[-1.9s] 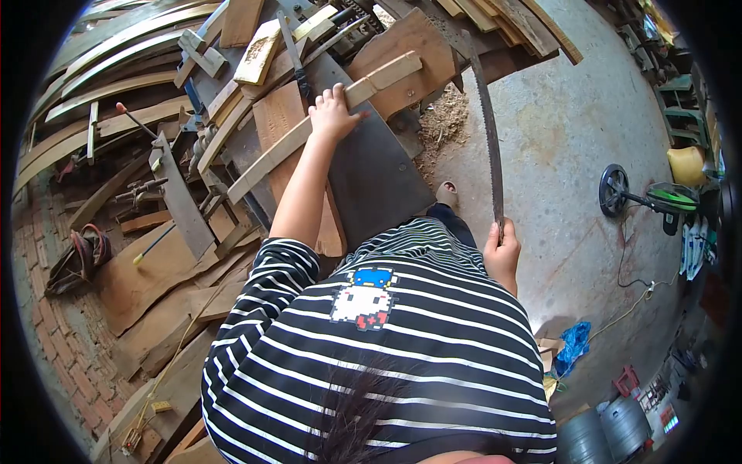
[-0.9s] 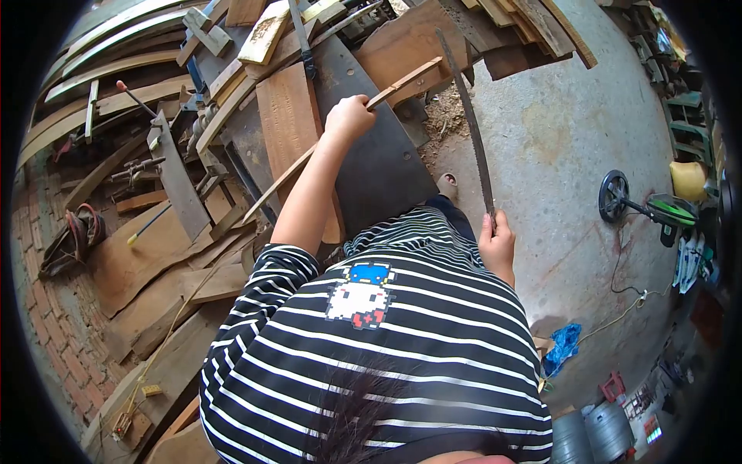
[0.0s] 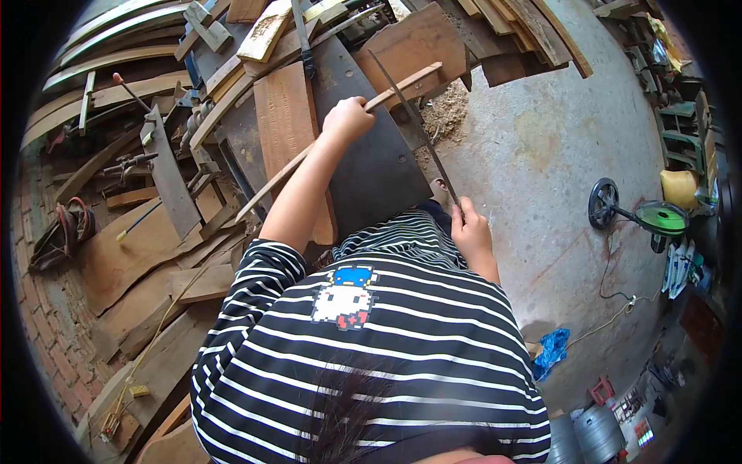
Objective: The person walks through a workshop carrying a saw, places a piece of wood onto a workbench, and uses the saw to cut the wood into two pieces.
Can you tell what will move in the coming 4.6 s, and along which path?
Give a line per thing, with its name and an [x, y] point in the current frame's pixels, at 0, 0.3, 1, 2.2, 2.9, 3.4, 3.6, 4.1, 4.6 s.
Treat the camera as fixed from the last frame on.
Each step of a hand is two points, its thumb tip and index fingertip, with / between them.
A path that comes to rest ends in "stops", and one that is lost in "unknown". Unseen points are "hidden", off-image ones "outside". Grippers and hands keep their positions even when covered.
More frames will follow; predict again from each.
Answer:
hand saw with curved handle: [425, 139] [426, 136] [431, 133] [429, 128] [440, 127] [406, 123] [430, 142] [414, 91] [417, 101]
long marked wooden strip: [333, 132] [330, 120] [323, 94] [337, 83] [337, 79] [335, 81] [325, 87] [322, 95] [315, 101]
left hand: [370, 114]/[367, 111] [372, 103]/[358, 91] [363, 88]/[356, 72] [359, 88]/[356, 77] [358, 82]/[356, 72] stops
right hand: [454, 208]/[458, 203] [453, 202]/[455, 196] [453, 197]/[456, 191] [452, 188]/[454, 180] [465, 185]/[467, 185] [441, 172]/[442, 168] [468, 215]/[469, 212] [442, 153]/[444, 152] [448, 167]/[452, 166]

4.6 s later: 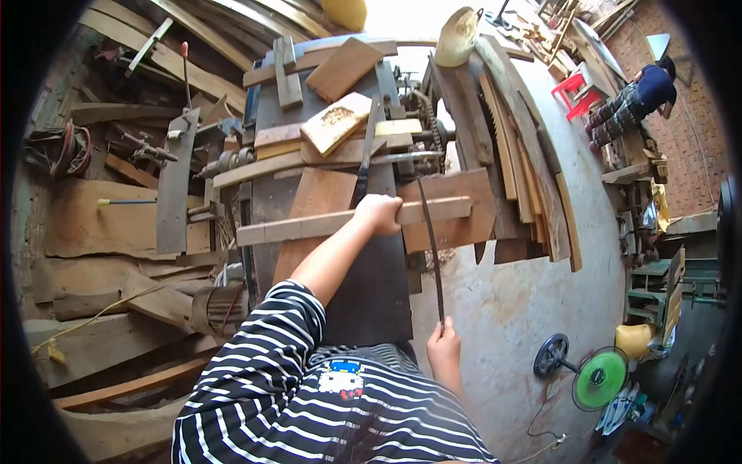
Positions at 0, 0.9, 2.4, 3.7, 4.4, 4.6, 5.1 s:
hand saw with curved handle: [435, 261] [437, 247] [430, 225] [438, 270] [436, 250] [431, 228] [432, 229]
right hand: [439, 324]/[441, 323] [445, 308]/[447, 304] [437, 273]/[438, 272] [442, 334]/[444, 333] [444, 310]/[444, 306] [440, 279]/[442, 276] [438, 271]/[441, 271]

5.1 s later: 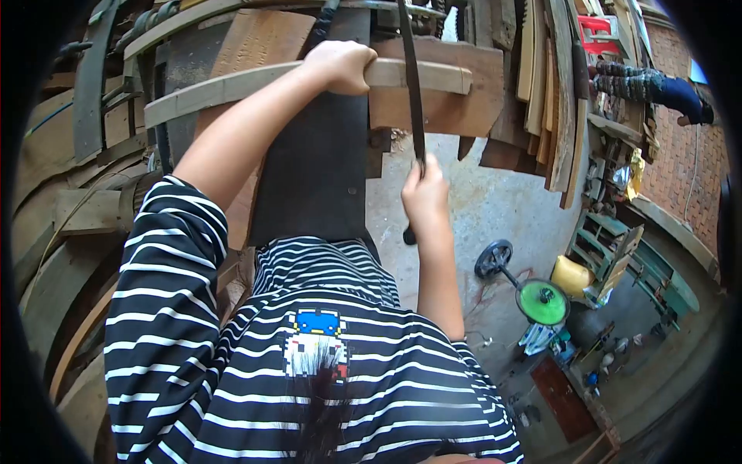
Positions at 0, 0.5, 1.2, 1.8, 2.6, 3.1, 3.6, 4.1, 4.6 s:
hand saw with curved handle: [415, 104] [424, 124] [418, 187] [414, 200] [419, 191] [412, 167] [415, 163] [422, 147] [421, 172]
long marked wooden strip: [301, 74] [302, 49] [379, 102] [461, 169] [461, 169] [356, 91] [359, 82] [364, 75] [383, 101]
left hand: [360, 82]/[363, 70] [352, 51]/[357, 36] [384, 115]/[391, 83] [453, 165]/[485, 151] [473, 65]/[467, 45] [385, 60]/[365, 62] [379, 56]/[357, 63] [385, 46]/[360, 55] [393, 102]/[377, 79]
right hand: [414, 163]/[417, 163] [429, 188]/[431, 189] [416, 266]/[418, 264] [413, 255]/[413, 256] [419, 241]/[420, 242] [413, 250]/[418, 246] [430, 244]/[433, 241] [426, 223]/[426, 218] [430, 259]/[433, 257]

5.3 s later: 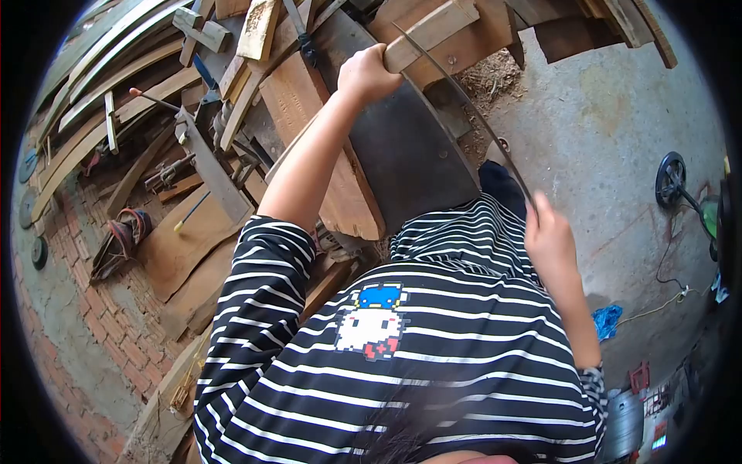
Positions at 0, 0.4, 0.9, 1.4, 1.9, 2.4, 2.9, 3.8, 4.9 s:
hand saw with curved handle: [478, 114] [472, 117] [473, 133] [464, 136] [454, 130] [455, 133] [459, 138] [511, 162] [432, 101]
long marked wooden strip: [354, 81] [351, 81] [340, 88] [322, 107] [325, 105] [320, 106] [334, 95] [362, 92] [322, 132]
right hand: [528, 206]/[530, 194] [529, 202]/[529, 189] [540, 218]/[539, 202] [541, 217]/[540, 208] [539, 221]/[540, 216] [538, 220]/[538, 215] [532, 208]/[534, 204] [529, 237]/[532, 237] [493, 154]/[499, 148]

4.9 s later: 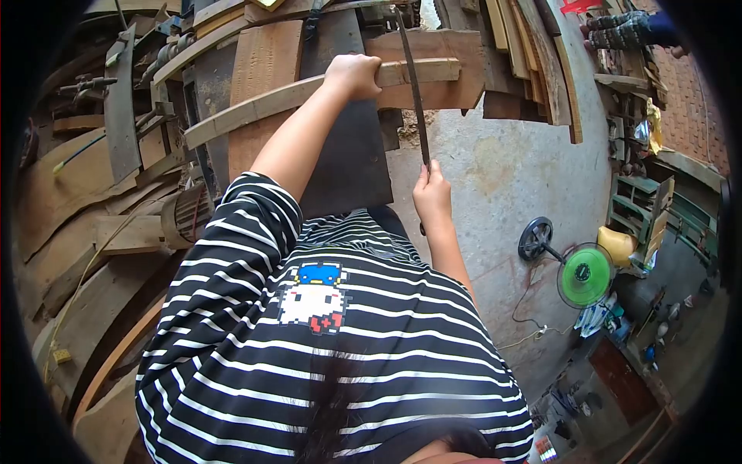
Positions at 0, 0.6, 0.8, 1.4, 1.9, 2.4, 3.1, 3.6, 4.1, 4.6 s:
hand saw with curved handle: [419, 107] [418, 110] [456, 103] [434, 102] [408, 112] [458, 119] [356, 56] [334, 113] stops
long marked wooden strip: [315, 89] [315, 89] [313, 89] [315, 88] [308, 94] [314, 94] [238, 126] [273, 159] [304, 195] [319, 192]
left hand: [375, 86]/[371, 74] [374, 85]/[371, 73] [374, 86]/[370, 74] [374, 88]/[371, 75] [369, 91]/[366, 80] [370, 93]/[366, 80] [291, 114]/[261, 98] [313, 162]/[293, 150] [335, 194]/[319, 179] [343, 199]/[335, 184]
right hand: [424, 167]/[427, 165] [420, 172]/[422, 171] [425, 181]/[428, 179] [422, 177]/[422, 179] [419, 170]/[422, 172] [439, 197]/[438, 201] [368, 156]/[384, 145] [329, 168]/[327, 152] [376, 191]/[371, 191] [423, 243]/[425, 207]

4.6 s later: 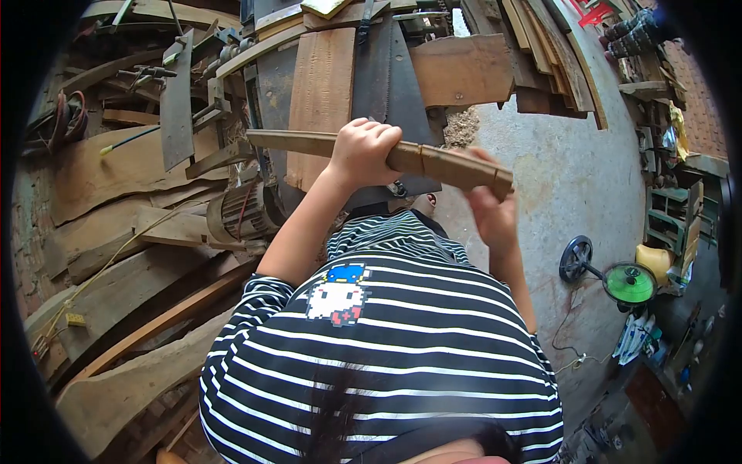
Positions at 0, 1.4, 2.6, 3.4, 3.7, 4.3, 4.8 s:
long marked wooden strip: [377, 152] [358, 131] [190, 129] [205, 60] [183, 96] [228, 40] [210, 45]
short wooden offcut: hidden [499, 191] [426, 153] [336, 75] [282, 74] [282, 74] hidden
left hand: [398, 161]/[392, 142] [397, 157]/[397, 134] [205, 125]/[186, 112] [229, 69]/[217, 47] [199, 88]/[180, 69] [242, 35]/[234, 10] [165, 59]/[134, 43]
right hand: [475, 183]/[474, 153] [469, 192]/[492, 190] [424, 150]/[426, 146] [330, 60]/[348, 64] [364, 113]/[366, 106] [400, 171]/[408, 163] [405, 167]/[410, 163]

